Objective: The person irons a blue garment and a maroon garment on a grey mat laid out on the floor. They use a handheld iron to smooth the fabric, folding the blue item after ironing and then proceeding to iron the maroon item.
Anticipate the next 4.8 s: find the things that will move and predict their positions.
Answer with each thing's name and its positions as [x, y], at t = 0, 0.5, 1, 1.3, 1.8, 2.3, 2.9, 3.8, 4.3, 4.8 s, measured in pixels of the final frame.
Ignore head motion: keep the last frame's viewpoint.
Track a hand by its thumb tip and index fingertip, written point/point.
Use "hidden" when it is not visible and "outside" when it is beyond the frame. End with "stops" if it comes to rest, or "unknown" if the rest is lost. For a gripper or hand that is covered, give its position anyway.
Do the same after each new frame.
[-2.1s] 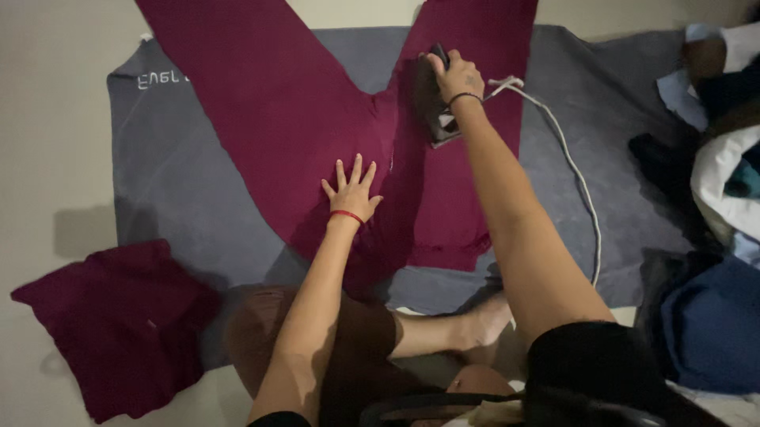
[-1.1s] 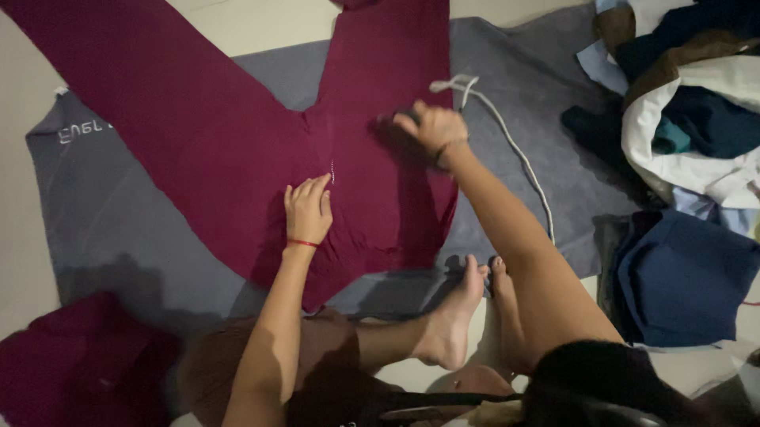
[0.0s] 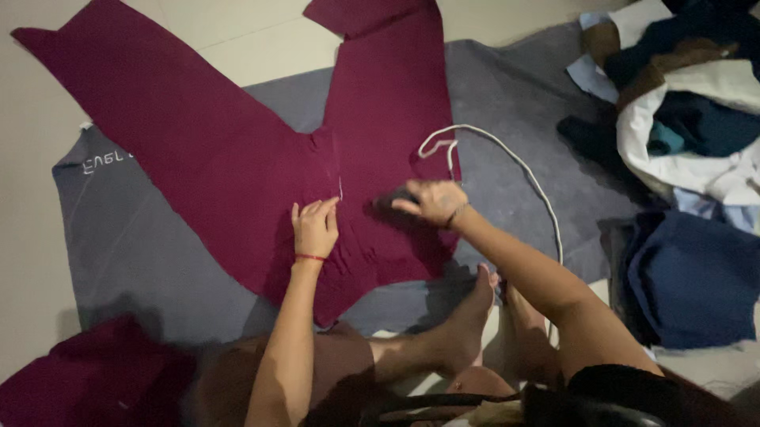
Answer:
handheld iron with white cord: [406, 208] [428, 99] [365, 99] [345, 88] [428, 91] [416, 110] [399, 76] [437, 195] [512, 118] [507, 155]
left hand: [333, 210]/[336, 199] [343, 211]/[345, 204] [348, 215]/[340, 197] [348, 216]/[338, 193] [349, 219]/[340, 196] [350, 222]/[339, 198] [350, 217]/[342, 199] [341, 221]/[338, 203] stops
right hand: [396, 205]/[411, 186] [418, 85]/[435, 76] [351, 87]/[368, 75] [319, 70]/[339, 64] [418, 58]/[440, 61] [408, 76]/[431, 79] [391, 52]/[413, 47] [427, 181]/[444, 168] [561, 117]/[532, 122] [549, 172]/[539, 154]

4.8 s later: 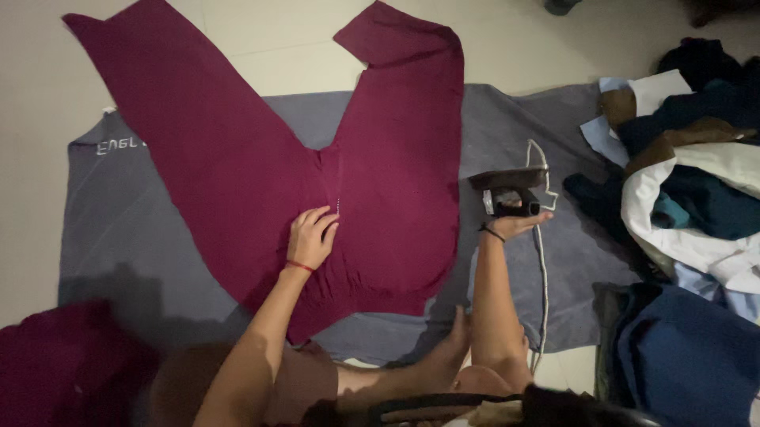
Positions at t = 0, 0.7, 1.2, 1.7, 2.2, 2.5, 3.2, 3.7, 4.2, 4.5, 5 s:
maroon trousers: [318, 180] [339, 180] [329, 197] [327, 233] [318, 221] [306, 228] [308, 220] [301, 223] [297, 233] [300, 232] [313, 217]
left hand: [335, 225]/[335, 217] [341, 149]/[324, 137] [309, 166]/[305, 150] [313, 231]/[317, 213] [352, 219]/[345, 192] [311, 191]/[319, 179] [324, 185]/[324, 179] [316, 184]/[301, 174] [308, 193]/[298, 191] [308, 188]/[308, 185] [311, 176]/[323, 168]
right hand: [550, 216]/[542, 196] [442, 202]/[457, 202] [446, 237]/[456, 227] [402, 282]/[402, 280] [433, 129]/[454, 122] [351, 238]/[342, 230] [422, 64]/[437, 26] [451, 200]/[466, 196] [448, 204]/[463, 200] [355, 215]/[367, 220] [467, 71]/[466, 69]

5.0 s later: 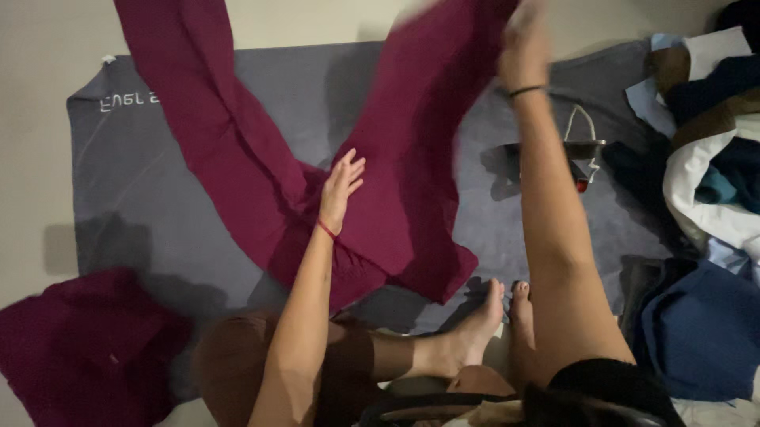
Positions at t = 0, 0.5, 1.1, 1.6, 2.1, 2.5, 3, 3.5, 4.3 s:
maroon trousers: [338, 202] [349, 198] [346, 215] [350, 221] [358, 220] [352, 207] stops
left hand: [343, 162]/[353, 151] [347, 179]/[336, 164] [350, 193]/[331, 191] [341, 210]/[328, 186] [418, 268]/[418, 243] [417, 248]/[417, 221] [418, 261]/[404, 210] [413, 260]/[389, 199] [403, 241]/[366, 186]
right hand: [515, 43]/[513, 39] [457, 210]/[472, 207] [446, 245]/[456, 238] [433, 268]/[438, 261] [462, 228]/[472, 221] [446, 209]/[441, 200] [432, 182]/[440, 154] [392, 150]/[391, 122] [416, 134]/[425, 109]

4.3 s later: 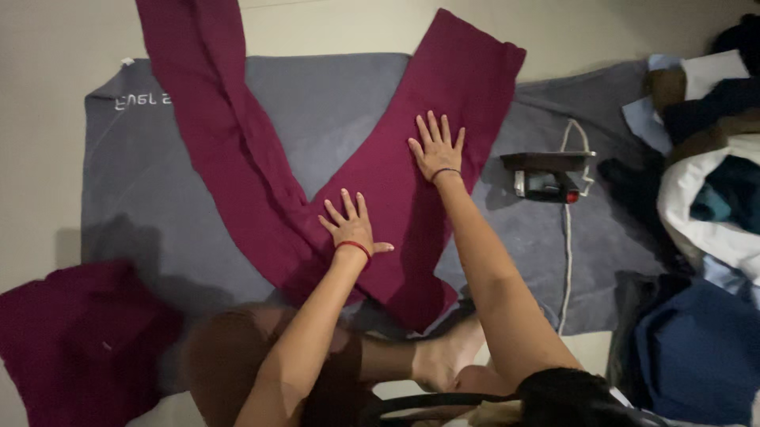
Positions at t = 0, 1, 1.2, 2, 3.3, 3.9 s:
handheld iron with white cord: [545, 176] [545, 144] [487, 179] [396, 186] [367, 202] [375, 190]
maroon trousers: [344, 208] [344, 208] [344, 208] [344, 208] [329, 221] [344, 222]
left hand: [392, 249]/[357, 193] [379, 240]/[384, 216] [356, 212]/[355, 204] [341, 188]/[340, 179] [288, 182]/[286, 181] [330, 188]/[327, 176]
right hand: [410, 142]/[420, 117] [542, 149]/[565, 145] [483, 167]/[495, 168] [377, 173]/[396, 158] [339, 187]/[359, 175] [353, 166]/[375, 161]

